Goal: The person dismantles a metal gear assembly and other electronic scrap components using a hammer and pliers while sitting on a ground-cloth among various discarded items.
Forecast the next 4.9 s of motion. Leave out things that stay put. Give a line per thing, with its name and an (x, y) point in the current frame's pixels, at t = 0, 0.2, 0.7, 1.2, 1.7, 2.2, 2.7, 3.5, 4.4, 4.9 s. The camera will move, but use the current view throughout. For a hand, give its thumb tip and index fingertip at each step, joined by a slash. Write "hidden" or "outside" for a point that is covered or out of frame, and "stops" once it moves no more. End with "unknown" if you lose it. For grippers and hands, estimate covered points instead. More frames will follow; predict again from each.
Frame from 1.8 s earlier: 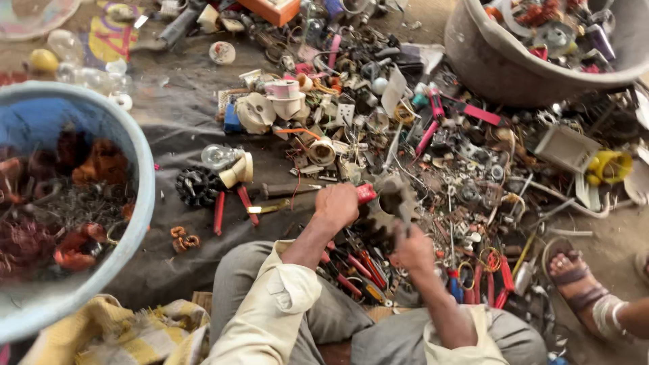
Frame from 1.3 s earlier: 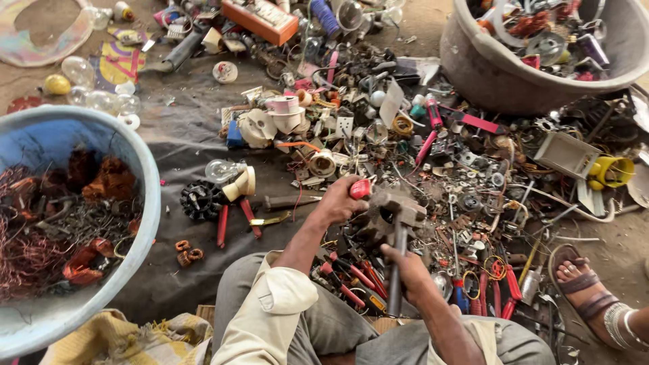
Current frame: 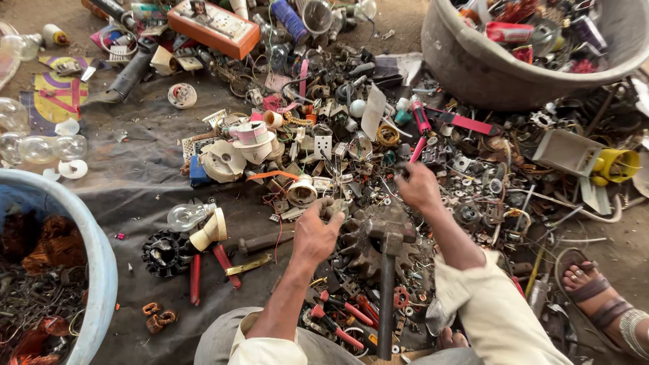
yellow ring: (388, 134) (388, 134) (419, 176) (438, 198) (588, 120) hidden hidden hidden hidden hidden
pink and black hinged plastic device: (424, 122) (424, 122) (424, 122) (424, 122) (424, 122) (424, 122) (443, 111) (440, 104) (524, 143) (580, 170)
left hand: (342, 212)/(332, 202) (342, 213)/(333, 203) (344, 210)/(333, 201) (343, 211)/(334, 204) (347, 214)/(342, 207) (345, 217)/(340, 210) (346, 218)/(343, 213) (347, 220)/(339, 211) (347, 225)/(341, 221) (347, 223)/(341, 217)
right hand: (396, 177)/(397, 167) (388, 150)/(391, 137) (428, 177)/(427, 172) (441, 202)/(450, 191) (512, 155)/(502, 155) (404, 140)/(405, 140) (464, 153)/(467, 145) (447, 123)/(451, 103) unknown

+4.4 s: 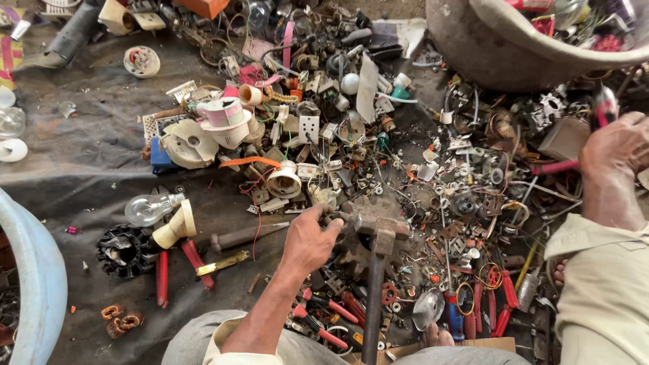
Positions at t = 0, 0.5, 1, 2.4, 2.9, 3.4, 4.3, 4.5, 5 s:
hammer: (379, 260) (379, 260) (379, 260) (379, 260) (379, 260) (379, 260) (379, 260) (379, 260) (383, 243)
pink and black hinged plastic device: (525, 131) (582, 162) stops
teal plastic socket: (401, 94) (404, 90) (340, 119) (291, 167) stops
white rectangular plate: (367, 87) (367, 87) (358, 82) (375, 100) stops
cream bulb holder with wires: (284, 180) (284, 180) (284, 180) (254, 186) (249, 180) stops
curved dark metal tube: hidden hidden hidden (369, 137) (368, 162) (377, 243) (350, 225) (338, 215) (342, 221)
left hand: (340, 222)/(333, 215) (340, 219)/(333, 211) (339, 214)/(334, 209) (320, 195)/(290, 170) (327, 197)/(322, 189) (378, 243)/(382, 231) (354, 226)/(353, 222) (339, 216)/(334, 205) (346, 231)/(340, 219)

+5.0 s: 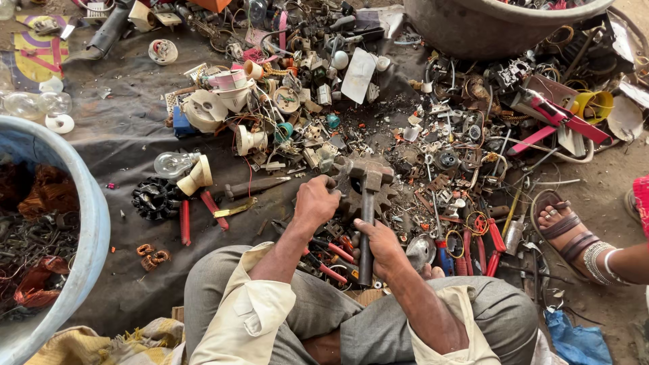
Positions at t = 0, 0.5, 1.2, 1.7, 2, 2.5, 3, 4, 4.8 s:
left hand: (338, 192)/(333, 183) (342, 195)/(341, 189) (329, 189)/(327, 190) (332, 186)/(328, 187) (328, 183)/(327, 184) (331, 186)/(325, 189) (330, 186)/(330, 186) stops
right hand: (358, 219)/(358, 224) (355, 215)/(353, 221) (372, 214)/(369, 219) (365, 220)/(376, 218) (366, 223)/(376, 216) (370, 221)/(376, 212) (363, 225)/(372, 222) (368, 223)/(378, 212) (369, 228)/(369, 236)

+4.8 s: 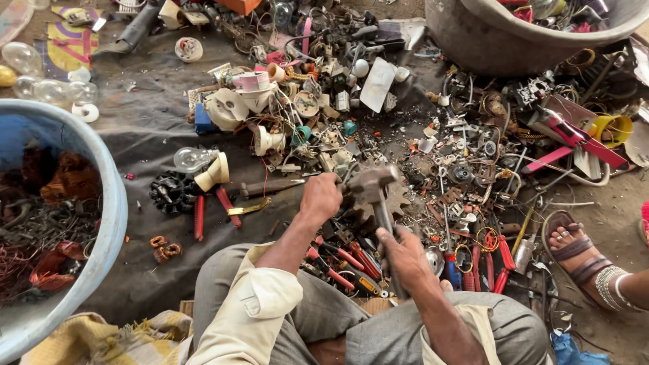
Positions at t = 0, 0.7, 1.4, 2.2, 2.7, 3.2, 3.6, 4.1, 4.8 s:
curved dark metal tube: (347, 176) (377, 199) (378, 198) (377, 204) (386, 196) (386, 196) (386, 200) (393, 195) (394, 200)
left hand: (338, 187)/(338, 185) (366, 204)/(370, 201) (362, 197)/(359, 201) (365, 203)/(367, 204) (338, 186)/(333, 187) (340, 178)/(327, 173) stops
right hand: (380, 230)/(379, 239) (385, 201)/(383, 192) (394, 199)/(388, 193) (389, 198)/(387, 192) (387, 198)/(383, 196) (387, 202)/(384, 202) (385, 205)/(386, 200) (391, 205)/(390, 200) (391, 205)/(387, 199)

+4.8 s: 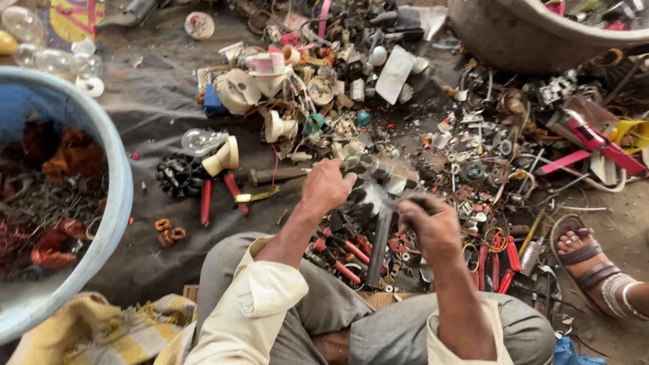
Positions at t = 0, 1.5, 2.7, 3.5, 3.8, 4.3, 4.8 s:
curved dark metal tube: (408, 200) (392, 197) (416, 189) (422, 191) (421, 183) (424, 191) (428, 204)
left hand: (354, 175)/(340, 166) (384, 198)/(384, 207) (369, 168)/(377, 176) (364, 167)/(371, 164) (364, 174)/(369, 164) (353, 172)/(342, 157) (350, 188)/(337, 169)
right hand: (404, 204)/(399, 198) (407, 190)/(400, 192) (427, 186)/(418, 188) (422, 189)/(423, 180) (419, 189)/(420, 182) (412, 186)/(422, 188) (414, 201)/(425, 201)

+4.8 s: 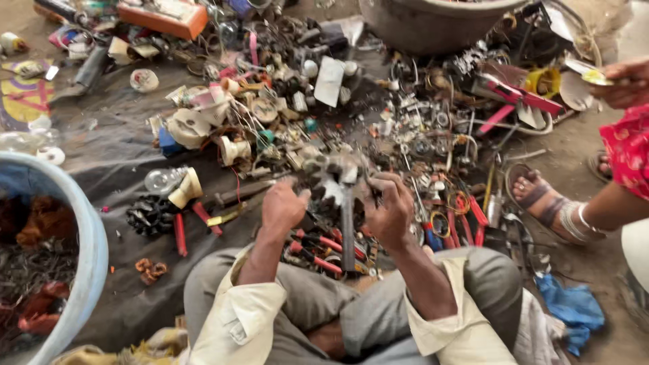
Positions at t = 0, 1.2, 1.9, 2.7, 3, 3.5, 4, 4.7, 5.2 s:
cream bulb holder with wires: (233, 150) (233, 150) (233, 150) (233, 150) (233, 150) (233, 150) (233, 134) (229, 151) (229, 151)
small yellow-green scrap part: (594, 77) (594, 77) (468, 149) hidden hidden hidden hidden hidden hidden
left hand: (308, 191)/(293, 178) (56, 237)/(45, 240) (48, 237)/(41, 247) (36, 246)/(30, 245) (18, 244)/outside (138, 195)/(105, 168) (243, 145)/(236, 130) (198, 155)/(182, 126) (280, 141)/(273, 141)
right hand: (359, 186)/(368, 183) (585, 115)/(563, 109) (479, 140)/(473, 142) (386, 208)/(388, 187) (395, 197)/(398, 181) (358, 217)/(360, 197) (338, 219)/(340, 198) (335, 225)/(334, 203) (332, 228)/(331, 204)

